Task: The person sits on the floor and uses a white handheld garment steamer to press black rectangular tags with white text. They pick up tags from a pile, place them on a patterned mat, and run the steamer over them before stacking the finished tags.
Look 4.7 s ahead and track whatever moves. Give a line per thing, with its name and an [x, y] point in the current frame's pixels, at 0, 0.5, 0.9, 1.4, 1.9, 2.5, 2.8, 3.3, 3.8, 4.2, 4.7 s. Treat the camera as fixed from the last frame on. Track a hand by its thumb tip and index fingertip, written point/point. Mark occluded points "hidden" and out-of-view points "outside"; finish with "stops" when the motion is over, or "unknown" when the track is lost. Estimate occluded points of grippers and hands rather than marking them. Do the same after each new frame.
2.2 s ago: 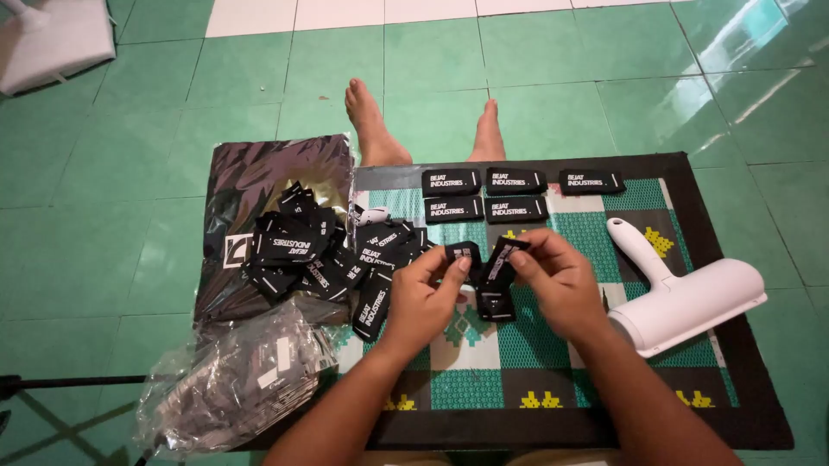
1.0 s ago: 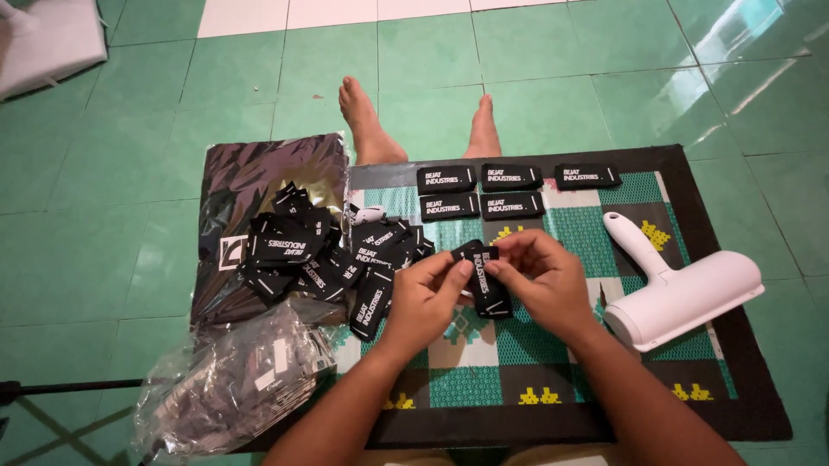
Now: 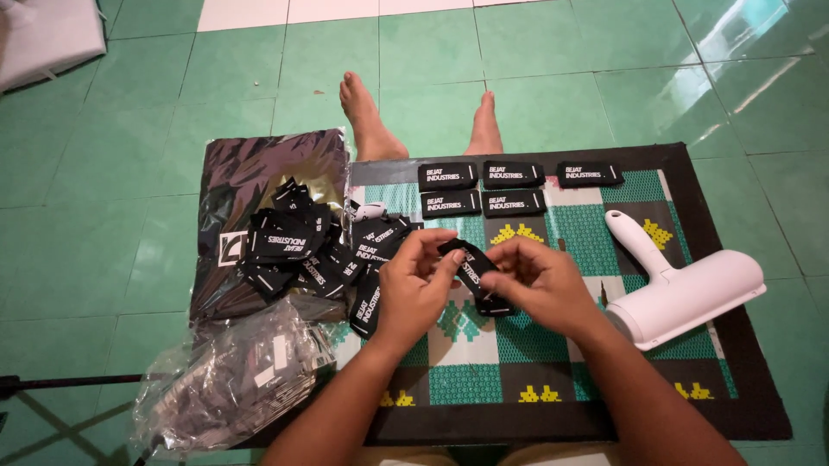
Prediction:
black tag with white text: [471, 267] [471, 256] [471, 256] [474, 251] [474, 245] [473, 248] [473, 250] [476, 254] stops
left hand: [456, 253]/[451, 235] [453, 252]/[445, 236] [449, 251]/[445, 238] [453, 251]/[434, 231] [452, 249]/[435, 239] [452, 252]/[437, 237] [457, 258]/[442, 234] [477, 267]/[468, 236] [471, 264]/[460, 237] [474, 264]/[466, 240] [461, 254]/[464, 242]
right hand: [485, 283]/[486, 260] [494, 276]/[507, 235] [497, 264]/[508, 231] [498, 265]/[502, 231] [505, 254]/[515, 238] [503, 256]/[508, 234] [501, 254]/[506, 240] stops

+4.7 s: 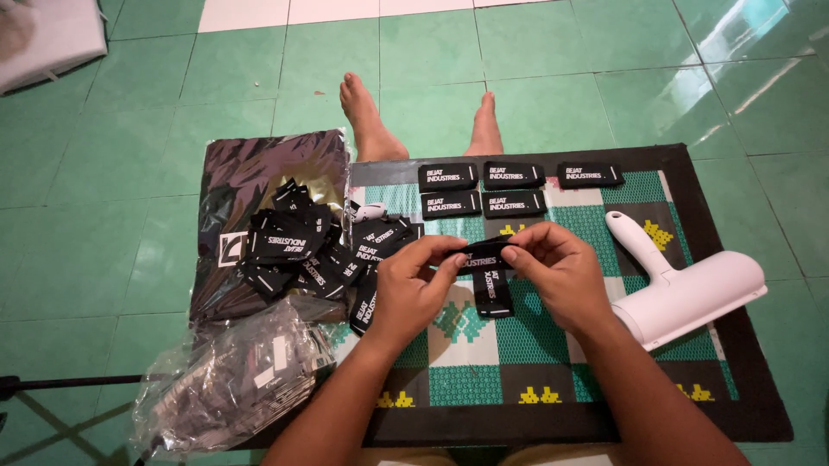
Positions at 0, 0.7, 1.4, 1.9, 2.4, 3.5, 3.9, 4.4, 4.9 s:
black tag with white text: [481, 254] [480, 262] [478, 259] [474, 259] [478, 258] [452, 255] [482, 295] [477, 348] [482, 339]
small stack of black tags: [494, 290] [494, 290] [494, 290] [494, 290] [494, 290] [499, 253] stops
left hand: [461, 254]/[464, 242] [460, 254]/[465, 242] [458, 251]/[463, 242] [449, 247]/[454, 240] [461, 257]/[461, 240] [440, 247]/[453, 238] [469, 281]/[482, 275] [450, 343]/[458, 335] [456, 345]/[472, 342]
right hand: [504, 251]/[511, 240] [507, 248]/[503, 236] [505, 262]/[502, 232] [507, 267]/[504, 241] [509, 269]/[504, 240] [498, 281]/[499, 271] [521, 254]/[487, 246] [504, 345]/[498, 323] [500, 347]/[494, 303]

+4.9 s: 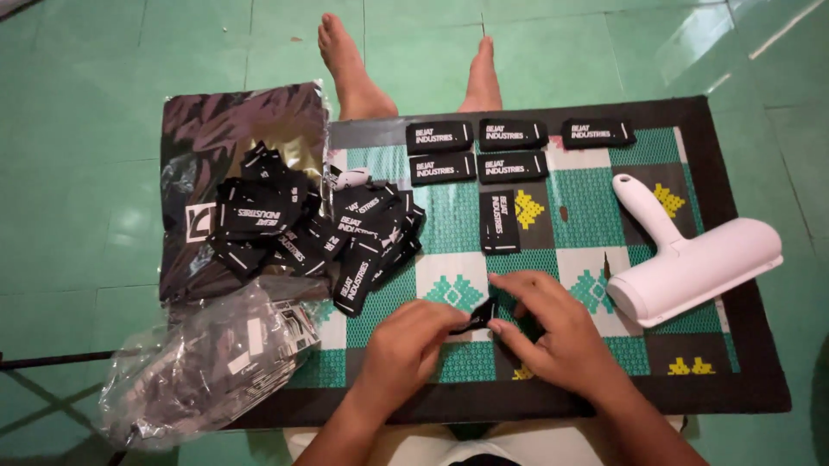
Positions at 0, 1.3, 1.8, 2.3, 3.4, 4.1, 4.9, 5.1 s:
left hand: [447, 324]/[464, 320] [455, 308]/[456, 302] [463, 333]/[457, 330] [458, 348]/[452, 338] [444, 389]/[456, 337] [445, 391]/[454, 335] [448, 410]/[455, 342] [446, 407]/[454, 341]
right hand: [494, 324]/[489, 277] [505, 313]/[497, 299] [507, 318]/[504, 307] [507, 315]/[503, 300] [517, 329]/[509, 298] [519, 328]/[507, 301] [713, 296]/[620, 242] [728, 295]/[632, 245]

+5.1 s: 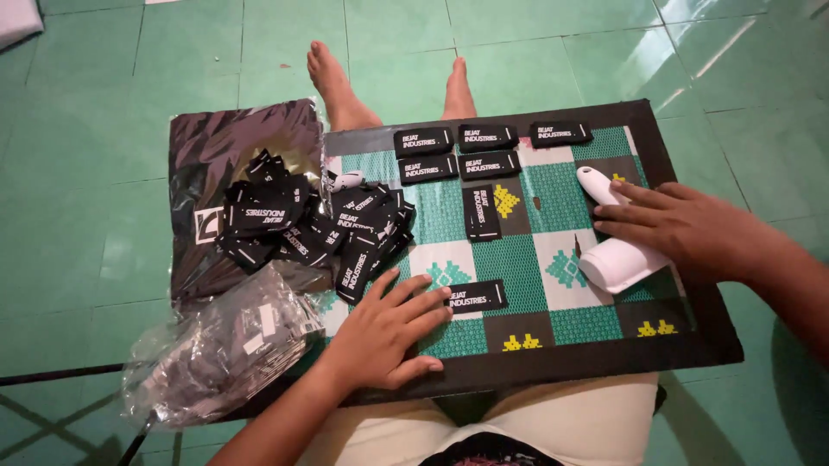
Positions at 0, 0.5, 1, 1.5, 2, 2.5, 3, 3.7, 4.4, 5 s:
black tag with white text: [475, 296] [477, 297] [464, 299] [459, 298] [457, 296] [460, 294] [468, 293] [455, 296] [463, 293] [472, 293]
white handheld garment steamer: [650, 242] [641, 269] [503, 330] [490, 331] [490, 325] [494, 320] [514, 323] [490, 321] [502, 322] [530, 322]
right hand: [683, 264]/[598, 224] [631, 290]/[618, 244] [483, 325]/[502, 243] [462, 324]/[472, 260] [453, 409]/[457, 278] [471, 375]/[464, 279] [484, 373]/[485, 279] [473, 348]/[472, 262] [478, 343]/[480, 263] [507, 341]/[513, 260]

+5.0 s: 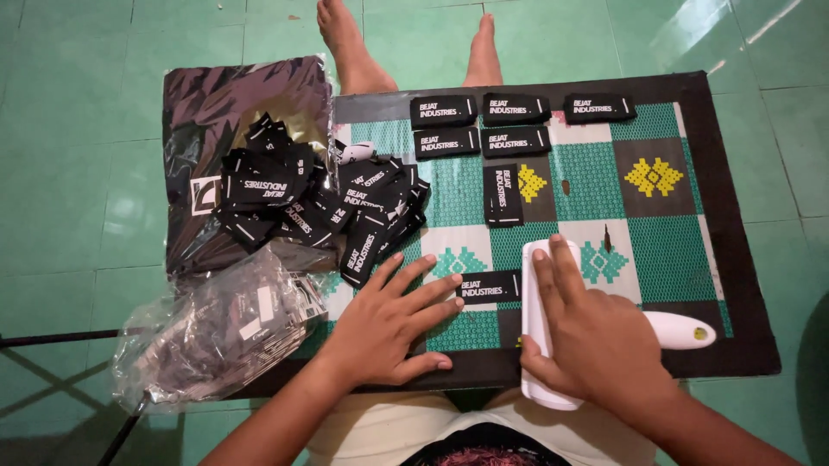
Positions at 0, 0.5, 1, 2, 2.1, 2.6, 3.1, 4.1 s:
black tag with white text: [490, 287] [467, 290] [475, 288] [482, 289] [466, 290] [477, 288] [491, 288] [493, 287]
white handheld garment steamer: [552, 324] [506, 314] [516, 316] [534, 332] [512, 336] [526, 336] [565, 336] [623, 240]
right hand: [523, 340]/[536, 253] [481, 328]/[484, 243] [487, 327]/[491, 247] [507, 345]/[511, 259] [488, 354]/[481, 270] [500, 350]/[495, 271] [538, 346]/[544, 266] [620, 254]/[625, 182]

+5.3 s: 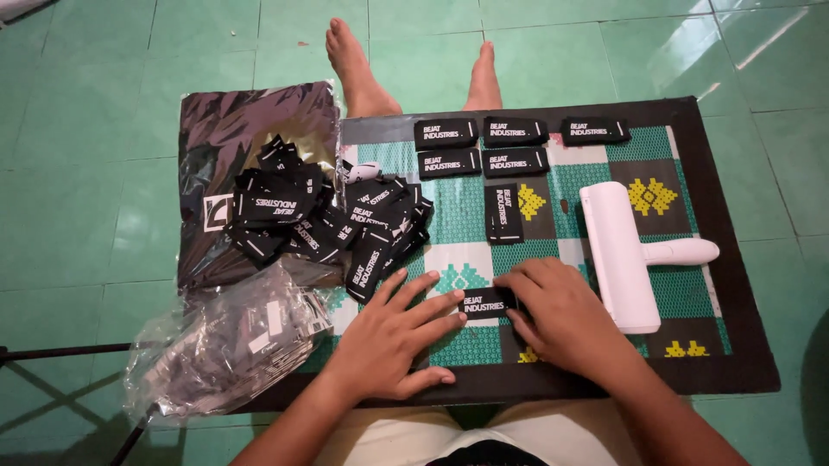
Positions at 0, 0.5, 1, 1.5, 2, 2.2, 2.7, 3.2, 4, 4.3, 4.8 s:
black tag with white text: [487, 303] [487, 303] [487, 288] [484, 301] [492, 324] [495, 328] [486, 315] [489, 324] [482, 322] [481, 320] [478, 290]
left hand: [458, 380]/[463, 319] [457, 379]/[463, 319] [444, 358]/[429, 325] [491, 326]/[478, 337] [478, 353]/[467, 352] [475, 353]/[465, 348] [453, 324]/[459, 318] [453, 326]/[457, 326] [451, 320]/[456, 319] [449, 316]/[455, 314] [455, 310]/[461, 298]
right hand: [510, 311]/[498, 284] [503, 304]/[502, 291] [508, 296]/[507, 296] [502, 320]/[502, 316] [498, 332]/[499, 319] [502, 313]/[507, 317] [515, 307]/[513, 308] [515, 320]/[523, 310] [515, 320]/[506, 307] [514, 322]/[505, 305] [501, 293]/[492, 279]

